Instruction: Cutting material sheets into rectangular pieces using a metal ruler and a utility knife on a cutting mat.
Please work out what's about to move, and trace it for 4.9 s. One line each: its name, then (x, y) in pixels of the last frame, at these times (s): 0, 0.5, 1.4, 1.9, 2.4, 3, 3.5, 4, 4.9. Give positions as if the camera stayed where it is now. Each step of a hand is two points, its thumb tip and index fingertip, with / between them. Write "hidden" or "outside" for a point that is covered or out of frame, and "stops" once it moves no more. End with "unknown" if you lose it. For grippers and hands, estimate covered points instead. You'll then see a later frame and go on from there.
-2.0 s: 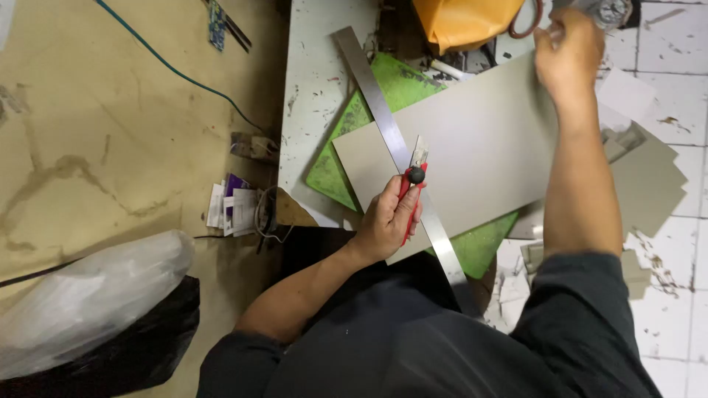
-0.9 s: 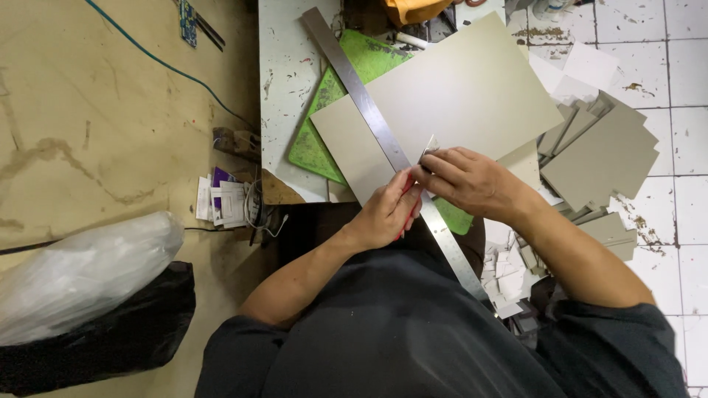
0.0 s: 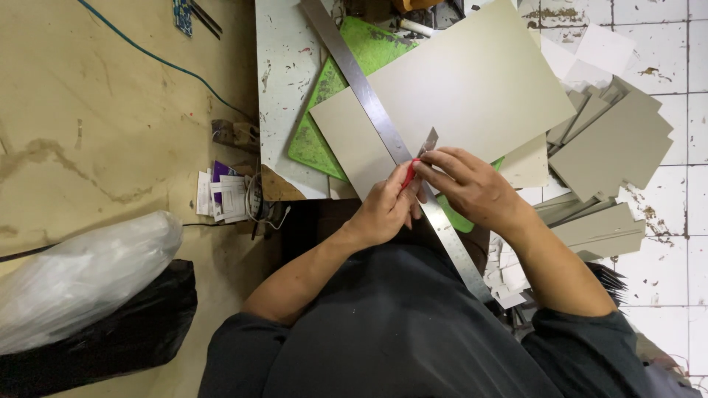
red utility knife: (414, 171) (416, 167) (416, 164) (431, 162) (439, 162) (428, 164) (520, 196) (466, 246) (460, 250)
large grey board sheet: (445, 108) (445, 108) (445, 108) (445, 108) (445, 108) (445, 108) (445, 108) (450, 103) (459, 105)
left hand: (417, 180)/(427, 164) (416, 177)/(425, 177) (416, 175)/(416, 163) (430, 179)/(425, 162) (433, 180)/(431, 167) (431, 175)/(431, 166) (460, 201)/(456, 151) (392, 154)/(361, 90) (392, 158)/(363, 87)
right hand: (434, 175)/(416, 166) (416, 167)/(421, 149) (416, 161)/(433, 162) (437, 152)/(442, 181) (443, 155)/(449, 178) (429, 156)/(449, 175) (513, 185)/(500, 175) (437, 257)/(453, 210) (439, 244)/(447, 213)

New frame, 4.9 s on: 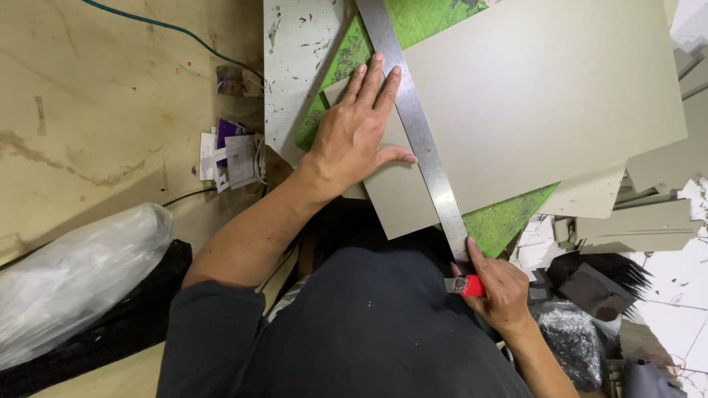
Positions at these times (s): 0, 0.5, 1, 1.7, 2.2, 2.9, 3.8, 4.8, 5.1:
red utility knife: (476, 286) (475, 285) (477, 285) (481, 286) (482, 286) (474, 285) (472, 287) (438, 103) (413, 74)
long metal ruler: (425, 149) (424, 148) (428, 151) (434, 150) (435, 150) (427, 150) (426, 152) (411, 116) (411, 115)
right hand: (454, 270)/(470, 242) (458, 287)/(470, 243) (457, 282)/(472, 242) (458, 272)/(476, 242) (458, 268)/(476, 241) (462, 294)/(471, 242) (453, 281)/(469, 243) (446, 131)/(438, 95) (431, 110)/(417, 70)

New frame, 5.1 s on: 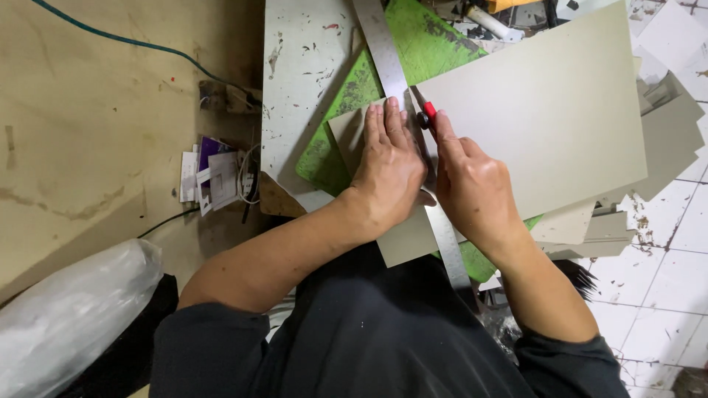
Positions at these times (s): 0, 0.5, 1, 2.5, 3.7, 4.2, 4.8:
red utility knife: (431, 118) (428, 115) (457, 207) (430, 113) (477, 278) (448, 131) (435, 140)
long metal ruler: (425, 155) (426, 158) (430, 170) (426, 159) (434, 187) (429, 167) (430, 171)
left hand: (427, 196)/(403, 119) (434, 202)/(419, 112) (433, 200)/(408, 112) (432, 202)/(404, 115) (433, 197)/(404, 109) (434, 195)/(407, 111) (421, 183)/(406, 109)
right hand: (447, 153)/(436, 116) (457, 155)/(437, 110) (482, 254)/(463, 206) (450, 150)/(437, 112) (502, 343)/(486, 280) (465, 166)/(454, 125) (455, 181)/(439, 136)

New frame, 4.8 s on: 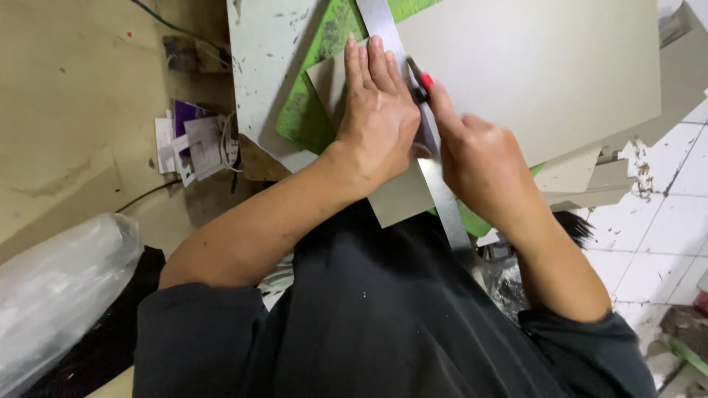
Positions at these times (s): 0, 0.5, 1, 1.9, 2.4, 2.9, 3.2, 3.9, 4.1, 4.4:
red utility knife: (427, 87) (472, 226) (483, 134) (445, 144) (470, 226) (503, 165) (427, 57) (432, 93) (451, 156) (470, 223)
long metal ruler: (423, 124) (423, 139) (423, 125) (421, 130) (425, 140) (420, 131) (421, 117) (426, 128) (423, 128) (426, 137)
left hand: (414, 138)/(393, 53) (428, 154)/(389, 52) (433, 158)/(394, 54) (428, 155)/(392, 55) (428, 153)/(389, 53) (428, 157)/(393, 56) (421, 145)/(396, 55) (421, 143)/(397, 53) (427, 153)/(393, 52) (428, 151)/(391, 52)
right hand: (450, 133)/(431, 82) (491, 286)/(481, 228) (504, 178)/(492, 132) (470, 193)/(450, 140) (492, 282)/(481, 231) (515, 205)/(511, 161) (448, 101)/(437, 54) (451, 139)/(438, 88) (475, 209)/(457, 155) (492, 286)/(479, 225)

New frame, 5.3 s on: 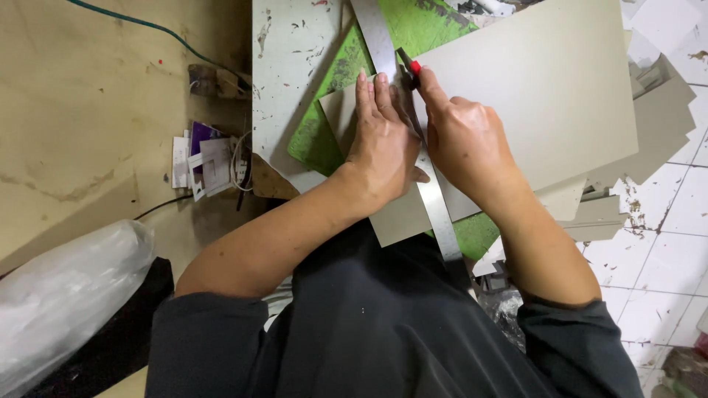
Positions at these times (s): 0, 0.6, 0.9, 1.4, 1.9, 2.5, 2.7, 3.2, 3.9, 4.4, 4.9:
red utility knife: (415, 73) (455, 208) (464, 244) (491, 189) (414, 80) (456, 206) (465, 249) (451, 125) (454, 201) (467, 253) (420, 76)
long metal ruler: (419, 146) (442, 168) (448, 171) (436, 169) (424, 149) (441, 166) (444, 171) (434, 173) (449, 167) (454, 173) (429, 159)
right hand: (445, 120)/(424, 69) (479, 264)/(463, 209) (487, 305)/(475, 248) (505, 228)/(495, 181) (445, 124)/(424, 81) (480, 260)/(460, 204) (493, 312)/(478, 252) (468, 161)/(456, 118) (478, 252)/(459, 199) (501, 315)/(479, 257) (446, 122)/(428, 74)

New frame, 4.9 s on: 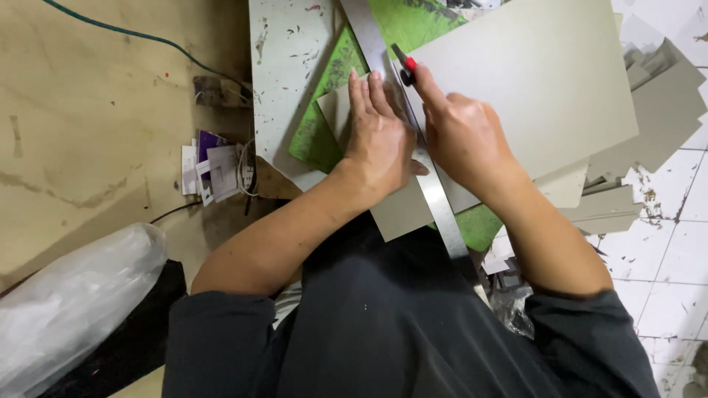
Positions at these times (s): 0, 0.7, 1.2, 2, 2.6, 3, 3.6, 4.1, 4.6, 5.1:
red utility knife: (412, 71) (454, 198) (508, 224) (518, 222) (574, 209) (573, 212) (515, 128) (522, 141) stops
long metal ruler: (417, 144) (419, 151) (416, 145) (469, 119) (483, 138) stops
narrow grey board rectangle: hidden (377, 165) (377, 165) (385, 183) (431, 181) (424, 190) (407, 179) (396, 178) (375, 203) (413, 204)
left hand: (425, 172)/(397, 98) (428, 170)/(391, 84) (428, 170)/(390, 82) (356, 133)/(347, 125) (342, 141)/(335, 132) (339, 155)/(332, 148) (325, 158)/(311, 155) (327, 157)/(310, 157) (351, 272)/(361, 178) (411, 278)/(457, 174)
right hand: (440, 114)/(419, 68) (489, 254)/(461, 199) (501, 249)/(510, 204) (491, 228)/(518, 206) (523, 216)/(531, 217) (522, 217)/(530, 219) (504, 147)/(531, 126) (425, 216)/(458, 169) (419, 269)/(470, 206) (451, 305)/(509, 222)

